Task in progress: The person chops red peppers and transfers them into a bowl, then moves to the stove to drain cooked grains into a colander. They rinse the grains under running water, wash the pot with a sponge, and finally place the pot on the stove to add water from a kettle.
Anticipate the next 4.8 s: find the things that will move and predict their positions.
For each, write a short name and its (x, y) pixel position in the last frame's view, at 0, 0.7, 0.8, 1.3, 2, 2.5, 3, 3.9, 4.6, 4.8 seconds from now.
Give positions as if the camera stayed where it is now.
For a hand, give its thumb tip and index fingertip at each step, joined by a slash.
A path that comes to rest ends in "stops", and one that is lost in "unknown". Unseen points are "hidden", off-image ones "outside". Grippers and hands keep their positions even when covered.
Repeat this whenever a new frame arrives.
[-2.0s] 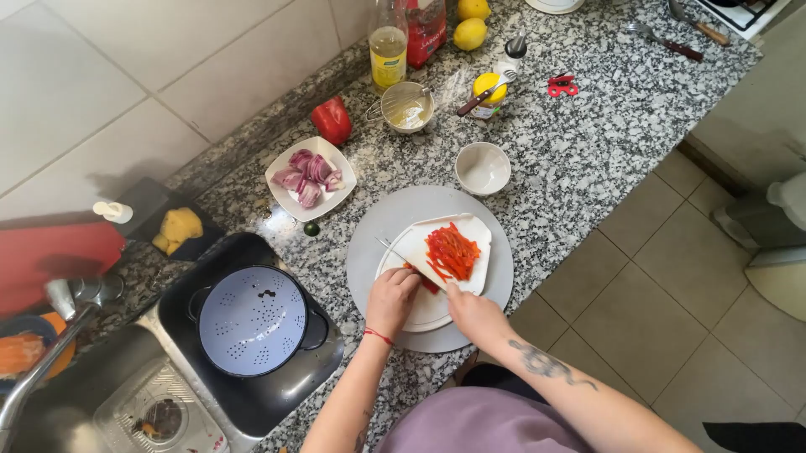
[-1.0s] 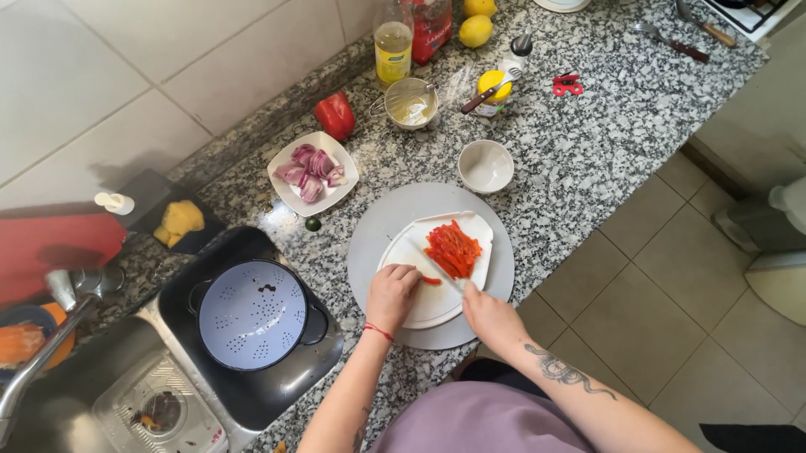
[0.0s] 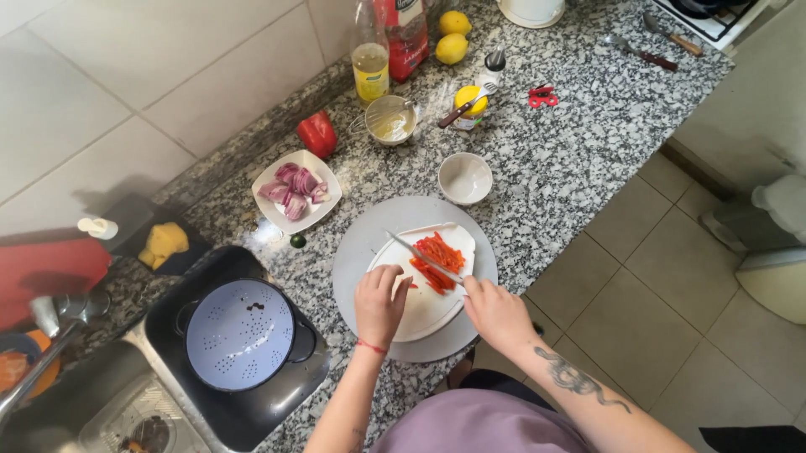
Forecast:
black-handled kitchen knife: (448, 273) (515, 265) (520, 262) (519, 239) (513, 244) (548, 150) (553, 127) (518, 201) stops
sliced red pepper strips: (437, 262) (437, 262) (437, 262) (437, 262) (431, 262) (464, 162) (470, 181) stops
left hand: (407, 279)/(403, 273) (404, 277)/(398, 262) (413, 288)/(398, 266) (420, 294)/(393, 277) (446, 263)/(420, 260) (474, 169)/(451, 153) (463, 191)/(467, 170) (451, 281)/(437, 262) (463, 257)/(451, 242) (458, 259)/(452, 243)
right hand: (466, 300)/(470, 286) (541, 292)/(535, 274) (541, 281)/(535, 267) (544, 240)/(521, 231) (528, 236)/(500, 234) (572, 148)/(539, 141) (582, 126)/(556, 128) (526, 191)/(504, 196) (517, 189)/(497, 194) (519, 188)/(500, 195)

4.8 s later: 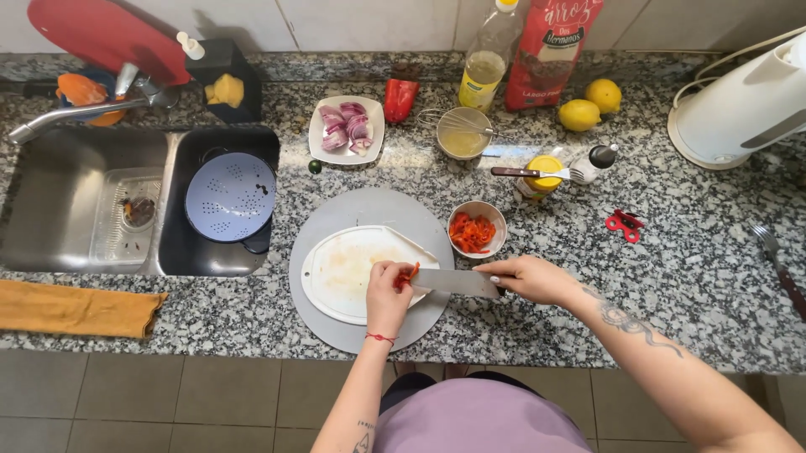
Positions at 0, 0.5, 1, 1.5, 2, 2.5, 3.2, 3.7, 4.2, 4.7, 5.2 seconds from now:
black-handled kitchen knife: (485, 284) (565, 249) (575, 250) (506, 279) (467, 245) (455, 243) (588, 291) (560, 296) (573, 283) stops
sliced red pepper strips: (472, 232) (472, 232) (472, 232) (472, 232) (472, 232) (472, 232) (472, 232) (474, 237) (435, 306) outside outside
small white bowl: (477, 229) (477, 229) (477, 229) (477, 229) (477, 229) (477, 229) (477, 229) (475, 234) (438, 298) outside outside
left hand: (404, 286)/(411, 270) (465, 242)/(481, 225) (452, 240)/(472, 227) (401, 291)/(405, 285) (410, 313)/(395, 299) (394, 292)/(387, 287) (478, 234)/(461, 218) (450, 233)/(457, 212) (402, 315)/(398, 281) outside outside
right hand: (495, 276)/(478, 268) (575, 260)/(560, 244) (600, 264)/(578, 248) (519, 278)/(502, 270) (475, 231)/(452, 241) (457, 229)/(437, 235) (605, 286)/(583, 268) (570, 321)/(562, 293) (460, 297)/(437, 256) outside outside

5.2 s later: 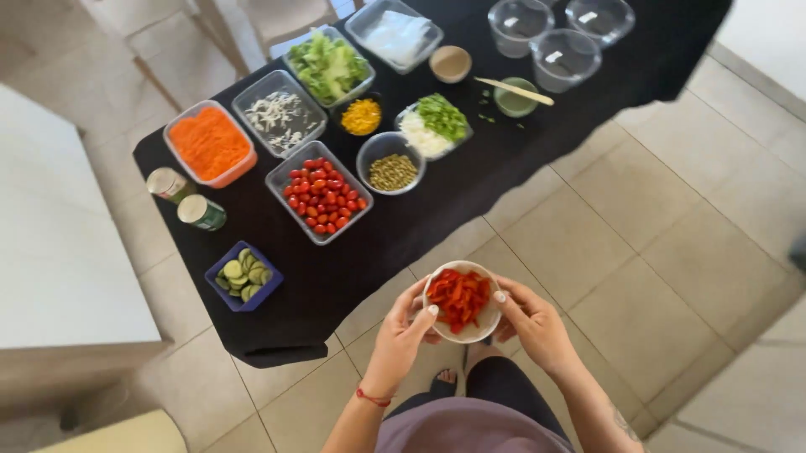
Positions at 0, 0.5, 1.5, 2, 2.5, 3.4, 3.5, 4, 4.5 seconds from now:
sliced red pepper strips: (458, 298) (432, 100) (398, 89) (398, 89) hidden hidden hidden hidden hidden
small white bowl: (462, 302) (436, 106) (399, 90) (399, 90) hidden hidden hidden hidden hidden
left hand: (433, 307)/(432, 278) (384, 175)/(371, 168) (382, 218)/(377, 216) outside/(431, 444) outside outside outside outside outside
right hand: (498, 295)/(486, 278) (459, 93)/(450, 92) (350, 108)/(330, 105) outside outside outside outside outside outside

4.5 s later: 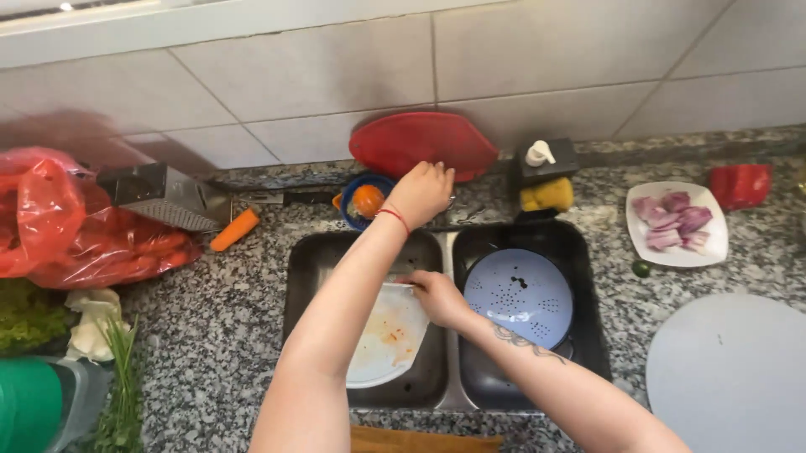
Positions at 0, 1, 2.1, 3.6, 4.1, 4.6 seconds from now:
white cutting board: (378, 333) (428, 333) (534, 343) (668, 385) (758, 401) (755, 403)
orange cloth: (409, 442) (409, 442) hidden outside outside (410, 440)
left hand: (448, 188)/(452, 171) (456, 199)/(451, 171) (500, 244)/(489, 233) outside unknown
right hand: (411, 287)/(398, 280) (450, 315)/(442, 290) (618, 357)/(606, 328) (781, 447)/(781, 431) outside outside

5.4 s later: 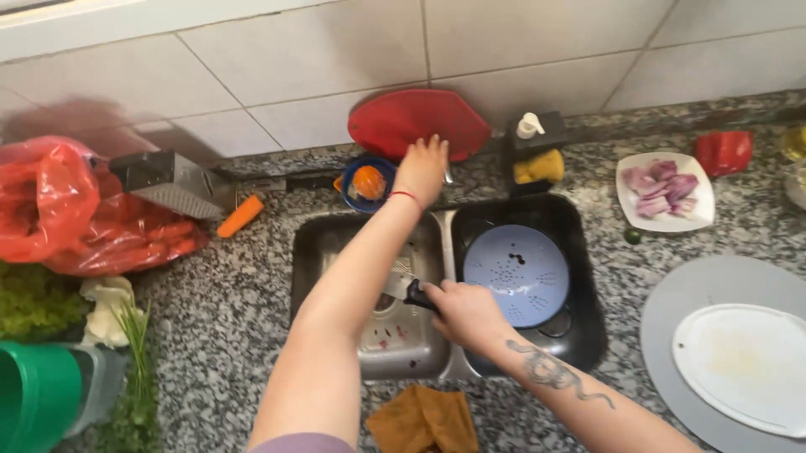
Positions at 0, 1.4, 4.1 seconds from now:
black-handled kitchen knife: (403, 288) (380, 260) outside
orange cloth: (422, 422) (422, 422) (735, 438)
left hand: (440, 164)/(445, 142) (346, 300)/(332, 291) outside
right hand: (439, 320)/(430, 290) (408, 277)/(412, 263) outside

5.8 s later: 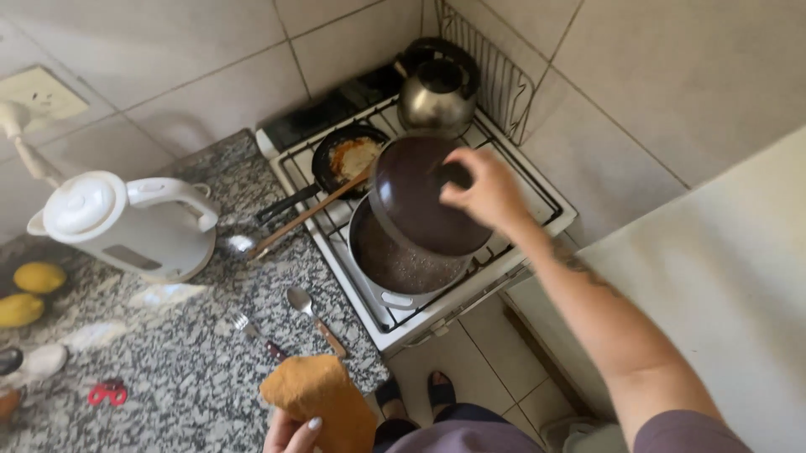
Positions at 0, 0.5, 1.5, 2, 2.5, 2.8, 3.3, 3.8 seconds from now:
orange cloth: (321, 400) (320, 407) (492, 295) (422, 165) (420, 178) (420, 177) (448, 190) (396, 251)
dark pot lid: (431, 195) (510, 192) (502, 187) stops
metal pot of grains: (405, 252) (405, 252) (405, 252) (405, 252) (405, 252) (405, 252) (422, 249) (336, 318)
wooden-handled metal spoon: (316, 320) (316, 320) (316, 320) (316, 320) (316, 320) (319, 328) (374, 321) outside
left hand: (319, 420)/(311, 391) (319, 425)/(304, 396) (394, 365)/(394, 340) (328, 384)/(336, 377) (330, 333)/(314, 337) (336, 344)/(328, 348) (386, 346)/(376, 332) outside/(223, 445)
right hand: (446, 191)/(446, 161) (513, 181)/(529, 165) (513, 262)/(504, 245) (413, 174)/(430, 169) (410, 159)/(416, 176) (410, 185)/(414, 182) (441, 188)/(434, 193) (389, 248)/(381, 252)

